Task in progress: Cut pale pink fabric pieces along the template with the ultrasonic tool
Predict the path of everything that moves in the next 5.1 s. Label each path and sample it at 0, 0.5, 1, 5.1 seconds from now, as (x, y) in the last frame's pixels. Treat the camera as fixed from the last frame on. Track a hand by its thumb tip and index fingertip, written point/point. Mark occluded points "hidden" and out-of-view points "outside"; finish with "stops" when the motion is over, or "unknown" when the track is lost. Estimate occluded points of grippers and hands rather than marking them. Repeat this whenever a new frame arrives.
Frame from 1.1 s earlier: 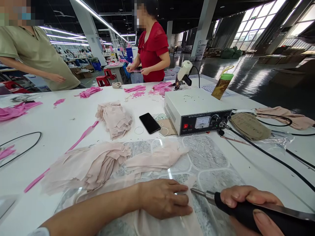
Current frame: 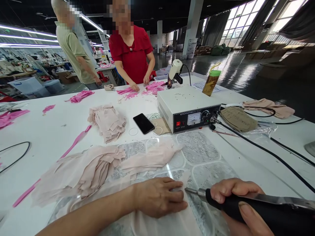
black ultrasonic cutting tool: (253, 209) (266, 222) (250, 216) hidden
pale pink fabric piece: (157, 222) (157, 221) (157, 222) (91, 206)
left hand: (180, 209)/(184, 205) (180, 209)/(184, 204) (179, 209)/(182, 204) (69, 205)/(80, 200)
right hand: (241, 194)/(237, 194) (259, 207)/(251, 205) (258, 209)/(247, 203) (119, 205)/(109, 203)

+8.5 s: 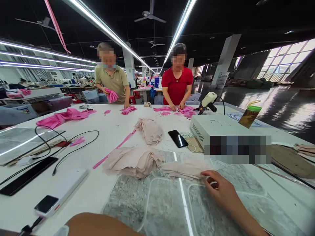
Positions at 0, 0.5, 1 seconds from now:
right hand: (205, 180)/(201, 176) (202, 175)/(199, 167) (197, 170)/(198, 166)

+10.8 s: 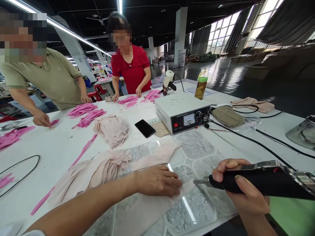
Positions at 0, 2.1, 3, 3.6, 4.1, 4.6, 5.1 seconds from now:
black ultrasonic cutting tool: (256, 181) hidden (236, 183) (233, 189) (227, 189) (226, 190) (222, 192)
left hand: (174, 197)/(177, 194) (173, 200)/(175, 199) (173, 197)/(173, 198) (174, 195)/(172, 196) (173, 195)/(171, 199) stops

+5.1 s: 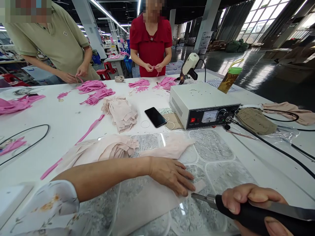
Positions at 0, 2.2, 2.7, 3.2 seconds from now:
black ultrasonic cutting tool: (256, 215) hidden (266, 224) outside
pale pink fabric piece: (154, 202) (154, 203) (152, 213) (165, 195)
left hand: (181, 192)/(176, 196) (178, 195)/(179, 199) (180, 212)/(175, 200) (180, 218)/(184, 200)

